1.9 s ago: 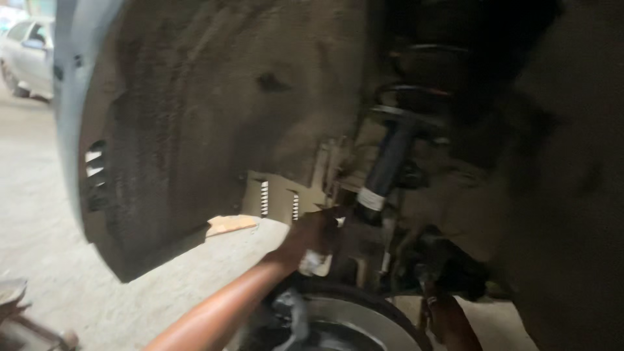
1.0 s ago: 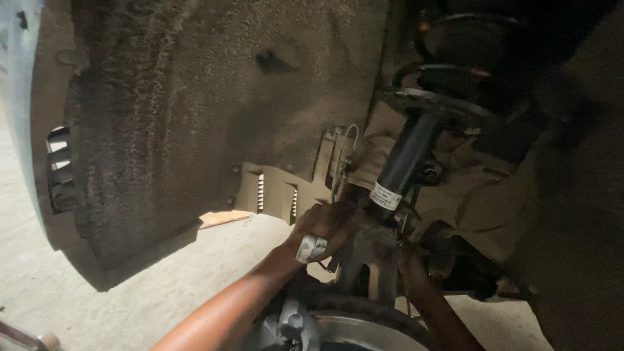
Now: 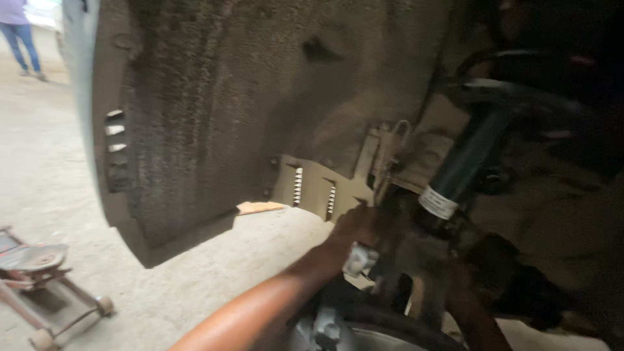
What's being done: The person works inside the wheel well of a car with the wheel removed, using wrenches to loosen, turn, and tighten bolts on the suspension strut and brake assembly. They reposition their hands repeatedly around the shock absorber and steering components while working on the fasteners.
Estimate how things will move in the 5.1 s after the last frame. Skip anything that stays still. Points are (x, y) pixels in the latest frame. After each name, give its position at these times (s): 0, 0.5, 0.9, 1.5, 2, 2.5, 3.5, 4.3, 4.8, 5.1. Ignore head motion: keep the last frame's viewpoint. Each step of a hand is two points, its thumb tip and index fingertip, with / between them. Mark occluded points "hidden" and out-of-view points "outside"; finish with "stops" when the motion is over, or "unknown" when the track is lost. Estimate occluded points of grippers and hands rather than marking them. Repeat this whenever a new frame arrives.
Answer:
silver offset ring wrench: (369, 250) (374, 248) (377, 246) (381, 247) (353, 266) (346, 260) (346, 259) (359, 262) (374, 258) (380, 260)
second silver wrench: hidden hidden hidden hidden hidden hidden (469, 326) (470, 327) (481, 313) (467, 309)
left hand: (377, 235)/(374, 222) (369, 244)/(369, 228) (370, 242)/(370, 225) (377, 244)/(373, 235) (385, 238)/(379, 225) (403, 235)/(403, 222) (401, 231)/(407, 220) (388, 238)/(383, 221) (377, 245)/(377, 224) (381, 240)/(381, 220)
right hand: (437, 248)/(429, 249) (441, 246)/(433, 249) (435, 244)/(427, 247) (420, 236)/(413, 239) (442, 247)/(426, 242) (465, 246)/(441, 234) (451, 242)/(449, 246) (457, 244)/(449, 252) (460, 247)/(453, 248) (446, 241)/(449, 241)

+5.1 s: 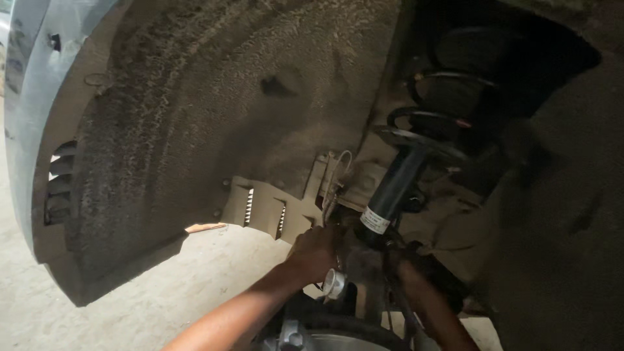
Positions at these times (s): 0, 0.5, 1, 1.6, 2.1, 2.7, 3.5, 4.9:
silver offset ring wrench: (337, 270) (350, 273) (349, 277) (340, 289) (379, 200) (368, 179) (311, 209) (347, 296)
second silver wrench: (402, 302) (408, 317) (408, 315) (408, 317) (412, 323) (408, 313) (411, 319) (411, 320)
left hand: (337, 254)/(336, 236) (351, 253)/(342, 236) (354, 254)/(344, 233) (355, 292)/(355, 277) (398, 199)/(385, 184) (401, 146)/(389, 152) (315, 191)/(319, 196) (360, 314)/(341, 312)
right hand: (384, 249)/(385, 249) (368, 251)/(375, 244) (372, 253)/(369, 255) (369, 244)/(367, 251) (365, 246)/(373, 245) (369, 246)/(373, 244) (365, 245)/(364, 248) (368, 251)/(358, 259)

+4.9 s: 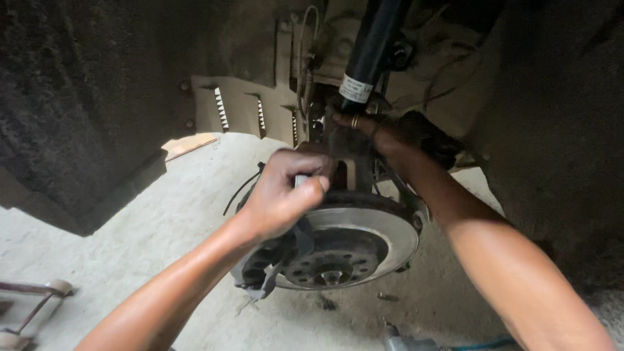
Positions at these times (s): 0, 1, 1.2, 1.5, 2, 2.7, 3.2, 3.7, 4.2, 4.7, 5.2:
silver offset ring wrench: (314, 169) (295, 33) (305, 41) (285, 37) (286, 25) (289, 44) (333, 52) (350, 187) (311, 182) (295, 181) (303, 183)
second silver wrench: (398, 182) (396, 185) (396, 190) (397, 193) (395, 190) (395, 192) (394, 187) (397, 191) (389, 184) (380, 188) (396, 188)
left hand: (328, 183)/(312, 186) (303, 32)/(298, 27) (312, 36)/(304, 31) (295, 35)/(289, 35) (296, 12)/(282, 6) (304, 33)/(292, 27) (344, 64)/(327, 48) (354, 205)/(354, 179) (335, 176)/(331, 163) (326, 164)/(322, 138) (325, 165)/(325, 149)
right hand: (347, 124)/(340, 137) (337, 119)/(338, 124) (337, 119)/(341, 122) (338, 118)/(338, 123) (335, 117)/(331, 122) (334, 121)/(337, 126) (339, 122)/(341, 130) (338, 119)/(336, 127) (357, 136)/(349, 143) (369, 137)/(358, 134) (366, 141)/(357, 145)

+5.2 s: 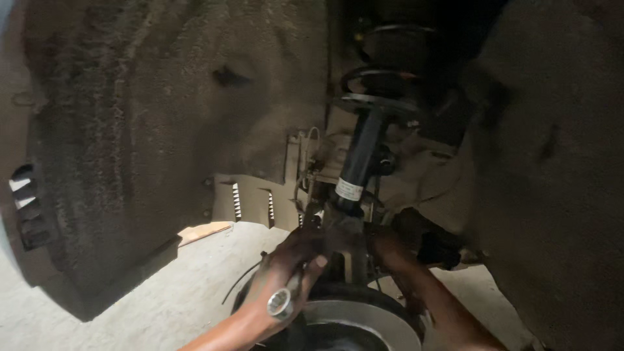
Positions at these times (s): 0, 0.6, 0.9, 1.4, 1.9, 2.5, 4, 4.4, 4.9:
silver offset ring wrench: (296, 277) (298, 276) (269, 217) (295, 162) (288, 154) (312, 154) (291, 270) (306, 174) (301, 190)
left hand: (318, 259)/(319, 244) (315, 256)/(311, 250) (285, 211)/(292, 198) (307, 161)/(305, 161) (300, 141)/(297, 137) (332, 142)/(324, 140) (297, 299)/(297, 284) (327, 165)/(323, 149) (322, 194)/(322, 168)
right hand: (365, 236)/(358, 239) (359, 231)/(375, 232) (364, 229)/(385, 221) (362, 237)/(370, 236) (352, 237)/(362, 235) (361, 240)/(374, 242) (356, 237)/(379, 236) (362, 238)/(384, 236) (356, 236)/(375, 241)

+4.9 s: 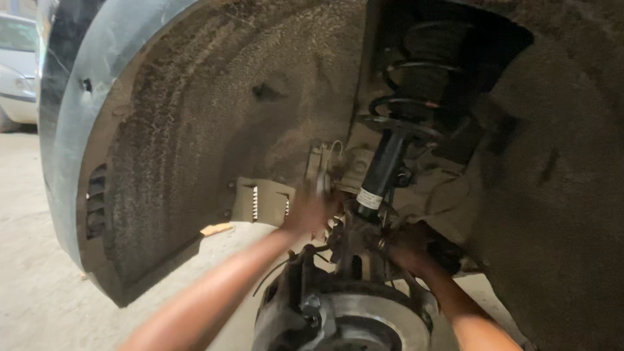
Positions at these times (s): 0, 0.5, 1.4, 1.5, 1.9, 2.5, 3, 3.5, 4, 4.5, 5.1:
silver offset ring wrench: (326, 197) (326, 160) (345, 177) (344, 213) (325, 267) (309, 203) (322, 169) (335, 163) (347, 196) (333, 231) (330, 158)
left hand: (345, 202)/(345, 178) (344, 133)/(346, 136) (364, 170)/(351, 173) (364, 200)/(350, 194) (347, 293)/(339, 257) (311, 206)/(314, 193) (333, 172)/(324, 177) (347, 148)/(338, 143) (353, 211)/(343, 197) (342, 232)/(334, 219) (341, 150)/(338, 160)
right hand: (370, 241)/(386, 246) (371, 239)/(378, 238) (372, 242)/(375, 245) (377, 241)/(372, 242) (373, 243)/(371, 240) (370, 244)/(383, 246) (366, 242)/(377, 246) (373, 242)/(376, 243) (370, 241)/(374, 243) (380, 242)/(386, 240) (367, 241)/(370, 242)

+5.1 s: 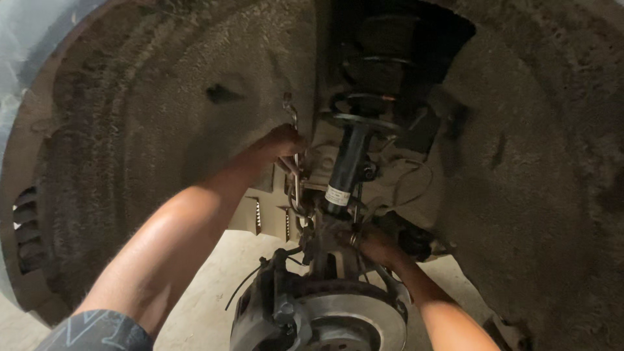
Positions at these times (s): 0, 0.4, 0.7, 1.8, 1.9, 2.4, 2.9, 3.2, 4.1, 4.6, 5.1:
silver offset ring wrench: (295, 156) (314, 170) (305, 242) (295, 157) (300, 158) (311, 209) (281, 200) (296, 163) (303, 253) (301, 161) (304, 154)
left hand: (306, 147)/(303, 158) (326, 175)/(314, 176) (318, 236)/(303, 225) (308, 148)/(303, 153) (311, 152)/(307, 155) (320, 213)/(307, 203) (301, 205)/(291, 202) (306, 152)/(299, 157) (313, 253)/(310, 244) (320, 155)/(304, 159) (315, 146)/(308, 155)
right hand: (340, 237)/(342, 238) (343, 238)/(358, 242) (349, 234)/(354, 235) (341, 236)/(346, 236) (342, 235)/(340, 234) (347, 235)/(349, 230) (345, 233)/(346, 233) (344, 237)/(359, 238) (344, 235)/(357, 235) (342, 237)/(356, 239) (343, 235)/(347, 233)

